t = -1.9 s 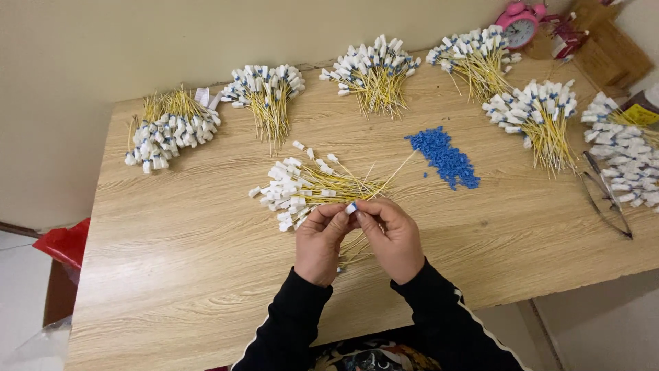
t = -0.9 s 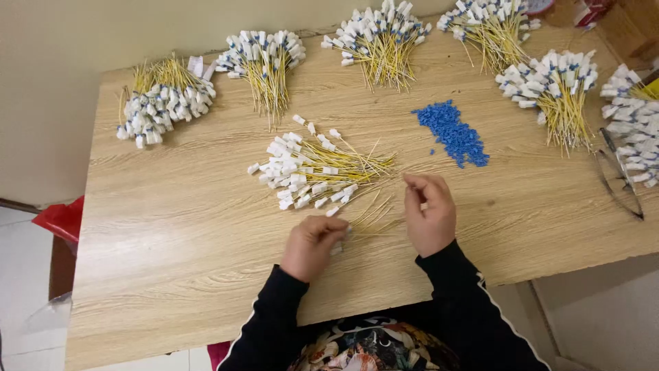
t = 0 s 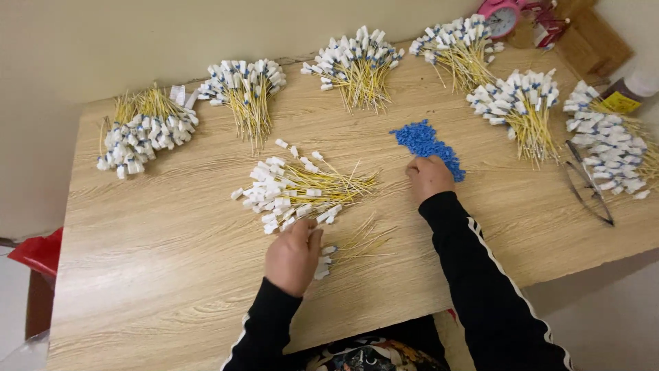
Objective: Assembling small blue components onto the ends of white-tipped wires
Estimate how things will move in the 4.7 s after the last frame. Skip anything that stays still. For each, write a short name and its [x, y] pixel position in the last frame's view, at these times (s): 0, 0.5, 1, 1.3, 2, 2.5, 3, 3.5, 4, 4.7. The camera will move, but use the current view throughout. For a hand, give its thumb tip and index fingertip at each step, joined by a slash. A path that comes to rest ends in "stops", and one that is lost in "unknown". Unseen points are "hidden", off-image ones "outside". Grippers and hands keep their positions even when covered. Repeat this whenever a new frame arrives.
white-tipped yellow wire: [335, 207] [340, 197] [351, 186] [363, 188] [367, 190] [365, 190] [362, 200] [366, 197] [357, 198] [352, 215]
small blue component: hidden hidden [366, 207] [356, 208] [353, 208] [344, 210] [342, 213] [344, 214] [330, 216] hidden
left hand: [319, 235]/[315, 228] [311, 208]/[310, 199] [324, 212]/[318, 199] [332, 216]/[330, 203] [332, 216]/[332, 204] [339, 220]/[337, 208] [339, 221]/[335, 212] [338, 219]/[336, 211] [328, 221]/[327, 212] [331, 255]/[333, 249]
right hand: [406, 171]/[410, 167] [401, 175]/[401, 177] [368, 209]/[365, 200] [358, 213]/[357, 203] [353, 212]/[352, 203] [347, 215]/[347, 206] [346, 222]/[344, 211] [346, 220]/[345, 209] [335, 237]/[331, 218] [417, 204]/[416, 191]

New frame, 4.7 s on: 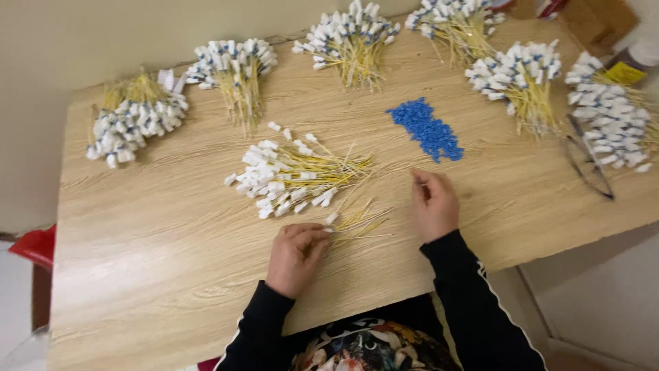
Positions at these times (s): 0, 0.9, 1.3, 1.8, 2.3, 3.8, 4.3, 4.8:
white-tipped yellow wire: hidden hidden hidden [347, 182] [363, 165] [358, 178] [370, 171] [365, 175]
small blue component: hidden hidden hidden [361, 186] [357, 188] [341, 198] stops
left hand: [328, 239]/[331, 234] [330, 231]/[326, 227] [341, 201]/[337, 195] [323, 186]/[330, 186] [326, 191]/[333, 184] [337, 201]/[333, 191] stops
right hand: [415, 186]/[414, 172] [436, 162]/[444, 163] [410, 174]/[416, 169] [366, 190]/[364, 182] [357, 195]/[356, 185] [348, 203]/[342, 189] [351, 199]/[347, 188] [348, 205]/[343, 193]

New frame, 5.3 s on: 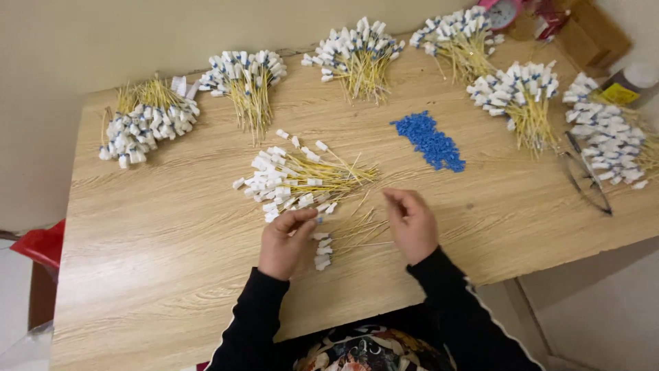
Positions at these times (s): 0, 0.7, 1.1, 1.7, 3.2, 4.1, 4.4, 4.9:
small bunch of white-tipped wires: [343, 242] [350, 243] [442, 223] [541, 186] stops
white-tipped yellow wire: hidden hidden hidden hidden hidden [296, 148] [314, 157] [346, 163]
left hand: [318, 223]/[316, 212] [323, 242]/[328, 233] [317, 239]/[320, 229] [318, 241]/[321, 229] [322, 148]/[325, 147] [291, 190]/[296, 181] [309, 197]/[311, 184] [323, 213]/[327, 195]
right hand: [386, 206]/[380, 194] [338, 250]/[349, 238] [441, 235]/[438, 234] [498, 172]/[520, 160] [430, 197]/[437, 184] [435, 187]/[442, 188] [402, 198]/[410, 190] [330, 203]/[327, 195]

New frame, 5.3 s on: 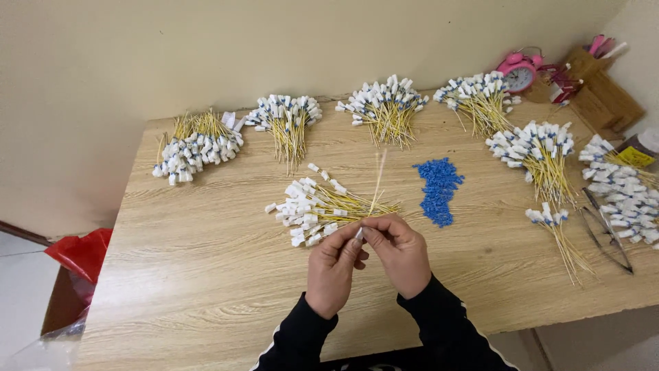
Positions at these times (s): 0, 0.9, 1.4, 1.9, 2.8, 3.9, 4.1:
white-tipped yellow wire: [375, 196] [369, 245] [363, 263] [359, 269] stops
white-tipped yellow wire: hidden hidden hidden hidden [359, 181] [355, 199] [355, 196]
small blue component: [361, 229] [347, 261] hidden hidden hidden hidden hidden
left hand: [359, 241]/[364, 224] [347, 264]/[350, 258] [340, 267]/[341, 260] [342, 185]/[346, 180] [343, 198]/[344, 188] [337, 207]/[338, 196] [329, 199]/[335, 193]
right hand: [366, 231]/[364, 225] [424, 236]/[422, 229] [447, 233]/[443, 225] [443, 238]/[446, 230] [436, 237]/[439, 232] [398, 242]/[398, 236] [403, 240]/[401, 233]

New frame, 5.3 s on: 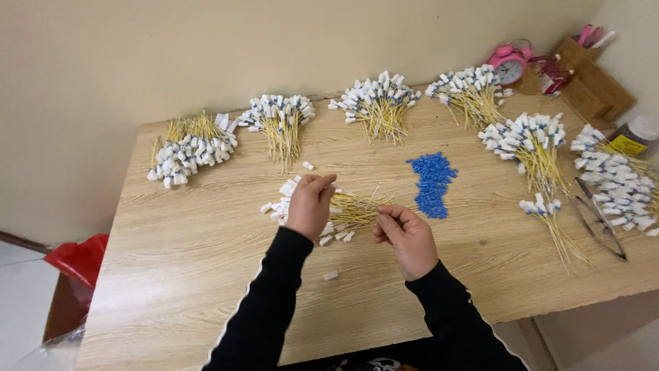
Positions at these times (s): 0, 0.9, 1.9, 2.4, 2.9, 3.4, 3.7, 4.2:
white-tipped yellow wire: [355, 196] [394, 193] [390, 197] [394, 196] [381, 224] [355, 259] stops
small blue component: [378, 212] [369, 215] [369, 219] [368, 221] [358, 235] [329, 266] [329, 265] hidden
left hand: [334, 191]/[338, 181] [360, 229]/[360, 216] [360, 228]/[361, 218] [362, 228]/[363, 219] [349, 241]/[350, 230] [320, 272]/[324, 264] stops
right hand: [381, 217]/[378, 211] [373, 218]/[371, 212] [373, 225]/[369, 216] [372, 228]/[368, 217] [399, 234]/[395, 223] [451, 228]/[448, 220] [444, 227]/[433, 216] [435, 228]/[435, 220]

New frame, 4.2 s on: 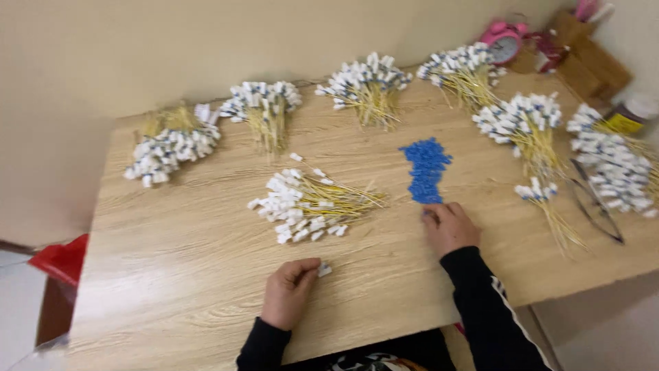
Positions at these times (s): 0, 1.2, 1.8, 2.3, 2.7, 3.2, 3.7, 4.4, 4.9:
white-tipped yellow wire: hidden hidden [336, 154] [364, 187] [363, 193] [377, 201] [367, 201] [353, 243] [345, 249]
small blue component: hidden hidden hidden [361, 218] [359, 224] [354, 229] [349, 234] hidden hidden
left hand: [314, 271]/[317, 263] [290, 158]/[292, 158] [307, 182]/[303, 169] [332, 226]/[333, 214] [339, 233]/[334, 217] [353, 239]/[349, 221] [351, 245]/[348, 228] [329, 252]/[329, 245] [323, 212]/[323, 209]
right hand: [427, 218]/[426, 209] [438, 213]/[436, 207] [413, 214]/[413, 208] [365, 222]/[359, 212] [363, 225]/[358, 218] [356, 235]/[355, 223] [354, 237]/[349, 230] [398, 225]/[395, 219] [430, 214]/[429, 208]

